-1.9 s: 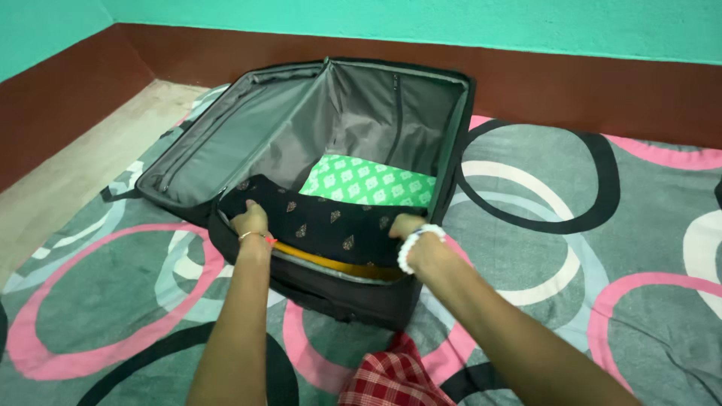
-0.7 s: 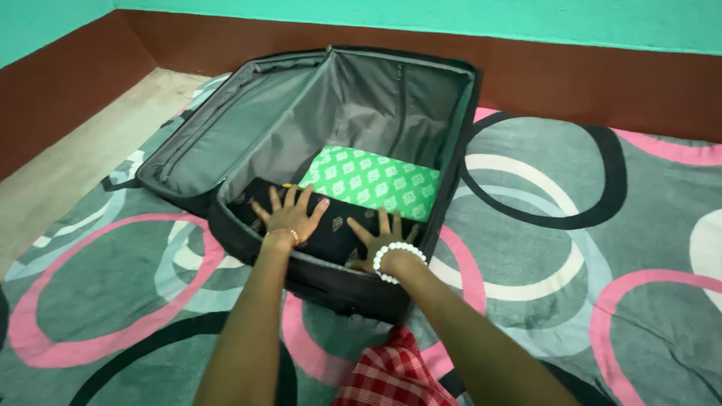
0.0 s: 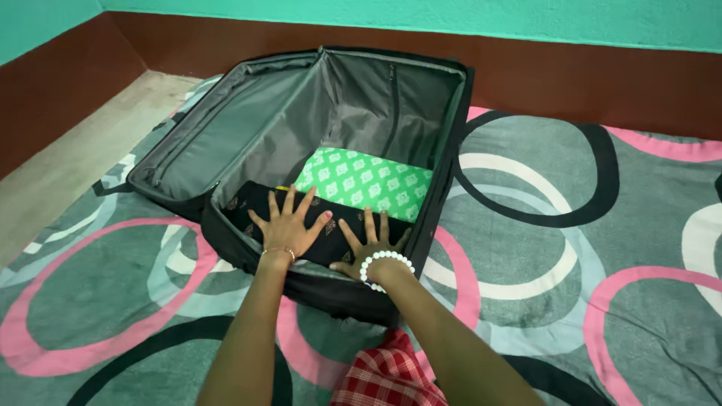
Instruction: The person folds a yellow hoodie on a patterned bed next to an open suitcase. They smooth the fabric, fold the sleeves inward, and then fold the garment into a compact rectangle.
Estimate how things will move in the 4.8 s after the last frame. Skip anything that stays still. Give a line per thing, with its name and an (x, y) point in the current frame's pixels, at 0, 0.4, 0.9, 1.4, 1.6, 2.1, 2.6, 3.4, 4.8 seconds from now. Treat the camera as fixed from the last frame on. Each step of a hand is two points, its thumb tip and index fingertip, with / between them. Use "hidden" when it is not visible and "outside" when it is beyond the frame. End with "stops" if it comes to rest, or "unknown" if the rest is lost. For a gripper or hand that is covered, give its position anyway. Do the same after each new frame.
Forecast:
folded black garment with gold motifs: (319, 231) (319, 226) (314, 221) (274, 222) stops
left hand: (329, 217)/(313, 188) (335, 216)/(314, 193) (320, 214)/(300, 197) (438, 242)/(399, 211) (548, 298)/(521, 252) outside/(624, 350) outside/(658, 356) outside outside
right hand: (331, 269)/(341, 220) (329, 264)/(341, 215) (331, 259)/(356, 249) (467, 367)/(464, 310) outside/(573, 367) outside outside outside outside

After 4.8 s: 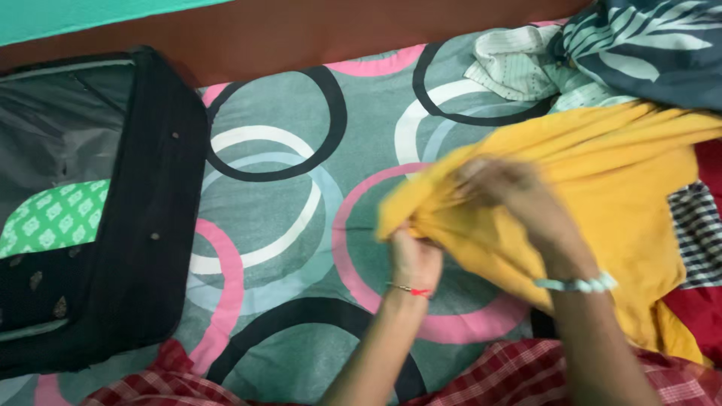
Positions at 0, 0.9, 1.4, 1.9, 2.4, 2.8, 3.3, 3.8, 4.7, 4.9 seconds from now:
yellow embroidered hoodie: (575, 203) (407, 303) (339, 274) (351, 264) (97, 193) hidden (353, 204) (342, 202) (294, 179) (261, 178)
left hand: (401, 201)/(421, 185) (353, 310)/(371, 289) (329, 244)/(335, 235) (339, 295)/(329, 283) (240, 136)/(228, 120) (232, 139)/(233, 149) (417, 370)/(428, 329) (330, 252)/(345, 249) (277, 133)/(275, 139) (238, 173)/(201, 139)
right hand: (482, 179)/(471, 183) (414, 321)/(414, 318) (490, 158)/(485, 150) (422, 279)/(422, 219) (454, 140)/(453, 110) (450, 131)/(481, 55) (391, 285)/(390, 271) (361, 281)/(342, 284) (529, 139)/(497, 146) (488, 168)/(485, 160)

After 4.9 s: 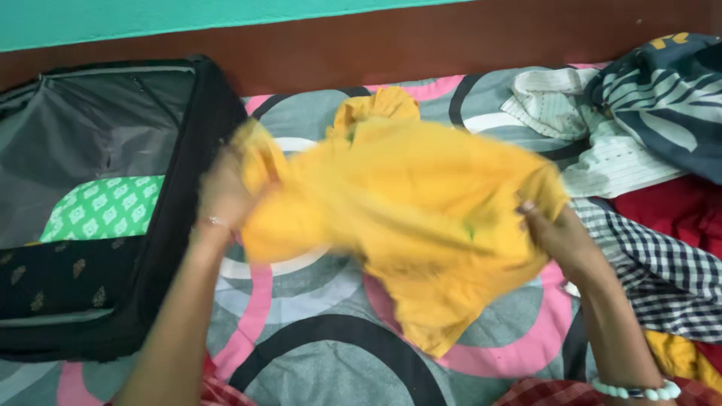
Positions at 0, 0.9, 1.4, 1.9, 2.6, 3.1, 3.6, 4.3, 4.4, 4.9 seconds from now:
yellow embroidered hoodie: (412, 209) (393, 251) (394, 263) (399, 280) (409, 276) (384, 305) (401, 310) (399, 325) (403, 317) (379, 231)
left hand: (279, 181)/(248, 145) (320, 321)/(302, 297) (338, 276)/(314, 283) (350, 293)/(358, 270) (357, 270)/(367, 260) (307, 253)/(299, 278) (368, 259)/(369, 255) (337, 345)/(322, 320) (339, 303)/(330, 287) (318, 190)/(283, 152)
right hand: (522, 203)/(518, 194) (526, 238)/(514, 223) (496, 249)/(509, 224) (468, 328)/(468, 323) (469, 249)/(463, 249) (455, 274)/(476, 293) (436, 274)/(423, 269) (466, 359)/(489, 339) (449, 291)/(454, 291) (448, 194)/(459, 186)

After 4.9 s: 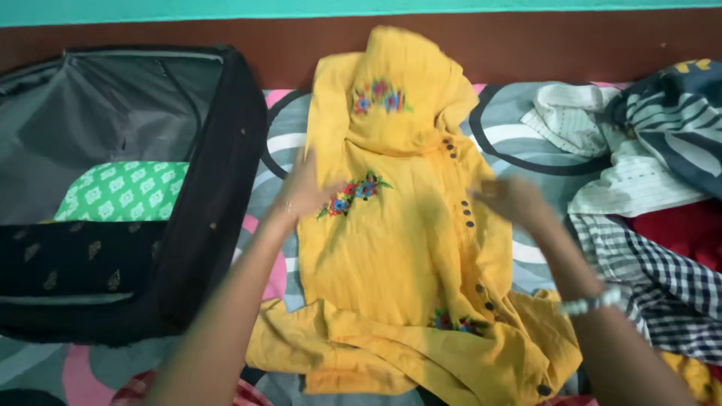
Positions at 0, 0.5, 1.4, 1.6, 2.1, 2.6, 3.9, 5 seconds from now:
yellow embroidered hoodie: (400, 231) (398, 234) (400, 205) (404, 200) (402, 192) (393, 194) (400, 187) (393, 184)
left hand: (342, 185)/(307, 144) (340, 252)/(331, 244) (281, 255)/(237, 270) (281, 240)/(282, 258) (412, 276)/(398, 259) (369, 253)/(359, 244) (433, 323)/(443, 308) (408, 277)/(411, 269)
right hand: (474, 197)/(485, 189) (472, 251)/(466, 243) (527, 271)/(574, 255) (536, 279)/(564, 286) (410, 288)/(423, 262) (448, 263)/(446, 261) (433, 267)/(436, 255) (427, 275)/(426, 265)

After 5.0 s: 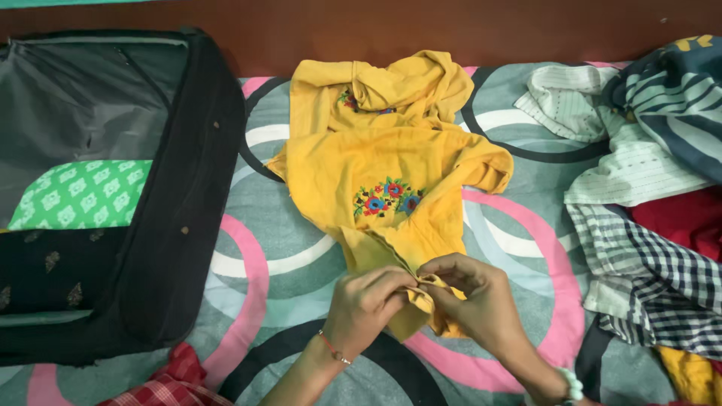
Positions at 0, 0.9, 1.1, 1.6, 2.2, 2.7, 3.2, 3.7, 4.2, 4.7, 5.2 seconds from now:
yellow embroidered hoodie: (387, 187) (391, 189) (390, 189) (391, 196) (394, 200) stops
left hand: (406, 291)/(409, 283) (410, 286)/(405, 277) (403, 285)/(406, 264) (348, 265)/(359, 262) (359, 291)/(368, 283) (368, 303)/(423, 267) (376, 264)/(401, 247) (363, 263)/(388, 241) (362, 265)/(379, 255) (396, 282)/(417, 273) (398, 271)/(406, 253)
right hand: (426, 287)/(425, 275) (417, 304)/(430, 254) (423, 299)/(423, 274) (422, 330)/(418, 312) (422, 380)/(404, 359) (422, 388)/(404, 371) (437, 387)/(421, 370) (446, 384)/(445, 359) (441, 393)/(444, 366) (425, 296)/(417, 266) (428, 300)/(417, 285)

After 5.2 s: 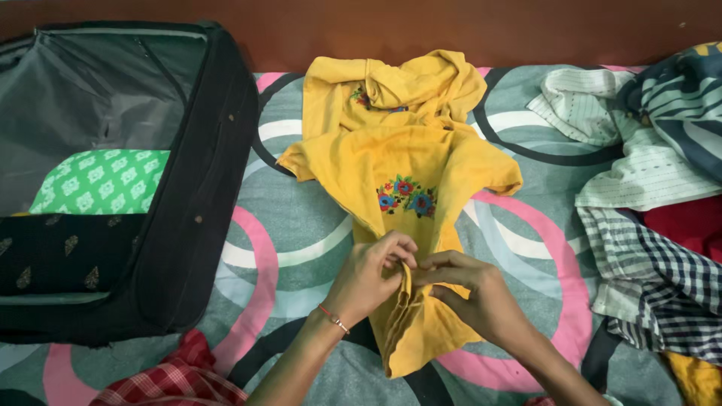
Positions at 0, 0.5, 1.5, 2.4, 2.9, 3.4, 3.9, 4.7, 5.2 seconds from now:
yellow embroidered hoodie: (403, 198) (403, 198) (396, 206) (402, 220) (406, 225) (409, 226) (408, 225) (401, 225) (388, 231)
left hand: (403, 266)/(412, 248) (414, 280)/(413, 245) (379, 278)/(371, 256) (415, 321)/(415, 311) (411, 280)/(400, 300) (335, 276)/(347, 281) (337, 228)/(325, 218) (414, 255)/(406, 256) (351, 217)/(353, 239)
right hand: (433, 295)/(422, 279) (428, 297)/(409, 281) (397, 400)/(381, 404) (446, 265)/(429, 268) (478, 260)/(464, 255) (491, 236)/(472, 229) (486, 232)/(468, 231) (415, 293)/(411, 260) (462, 241)/(450, 231)

